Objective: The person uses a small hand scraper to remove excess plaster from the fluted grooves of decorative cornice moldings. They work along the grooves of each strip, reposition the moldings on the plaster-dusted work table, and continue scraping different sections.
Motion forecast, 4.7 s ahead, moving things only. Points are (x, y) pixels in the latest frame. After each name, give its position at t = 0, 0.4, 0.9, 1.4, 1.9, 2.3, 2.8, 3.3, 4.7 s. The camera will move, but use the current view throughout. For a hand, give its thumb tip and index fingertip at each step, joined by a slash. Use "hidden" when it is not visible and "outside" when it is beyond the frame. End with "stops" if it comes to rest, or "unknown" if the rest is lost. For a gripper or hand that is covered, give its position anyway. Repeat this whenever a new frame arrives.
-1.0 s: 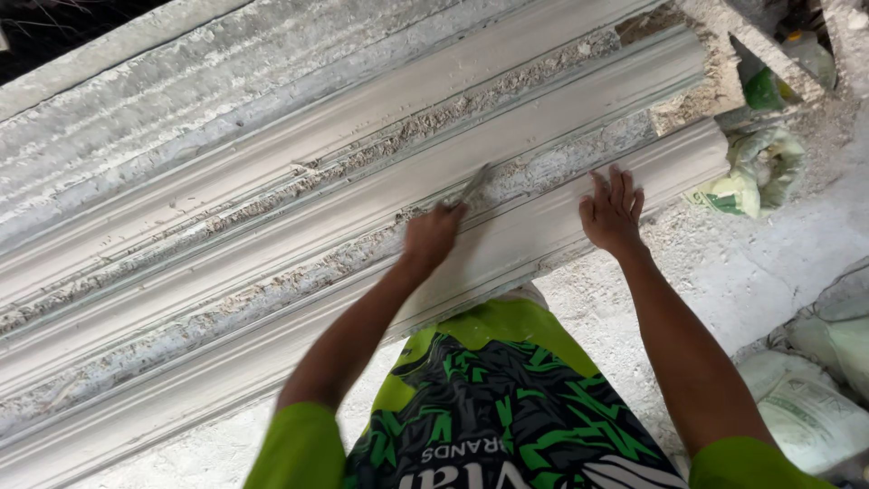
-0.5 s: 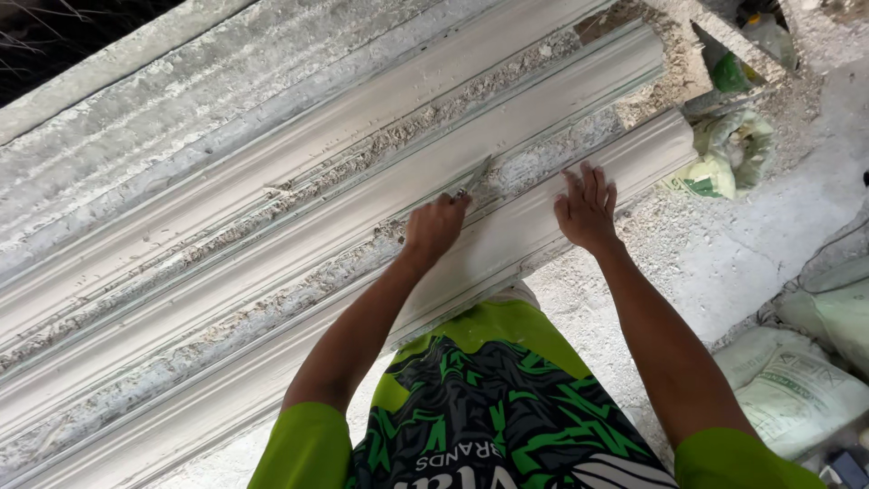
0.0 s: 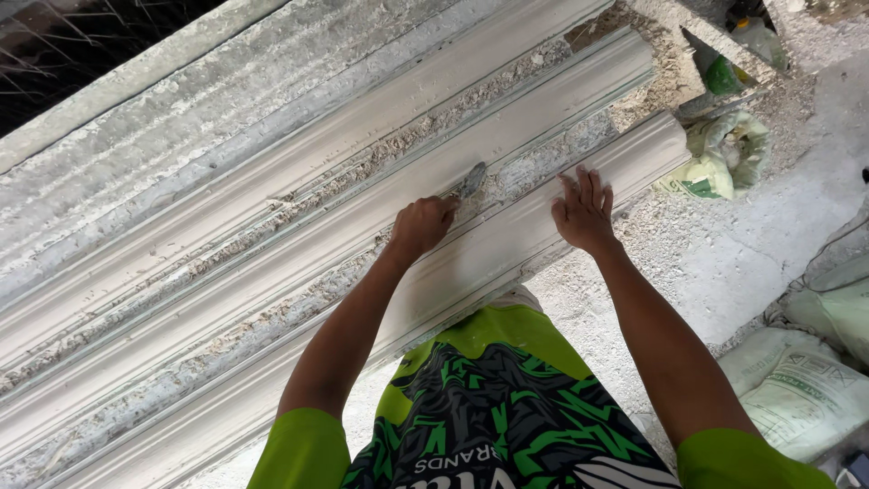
small metal hand scraper: (464, 187) (479, 181) (480, 188) (547, 152) (642, 101) (597, 131) (547, 174) (372, 345) outside
left hand: (452, 215)/(459, 206) (457, 199)/(459, 202) (467, 216)/(476, 204) (542, 180)/(548, 164) (643, 119)/(643, 113) (570, 165)/(589, 133) (534, 211)/(536, 181) (403, 359)/(372, 353) outside
right hand: (551, 195)/(559, 166) (551, 197)/(558, 167) (552, 197)/(559, 166) (548, 204)/(557, 172) (641, 181)/(667, 152) (650, 174)/(665, 151) (634, 149)/(637, 130) (432, 249)/(430, 247) outside

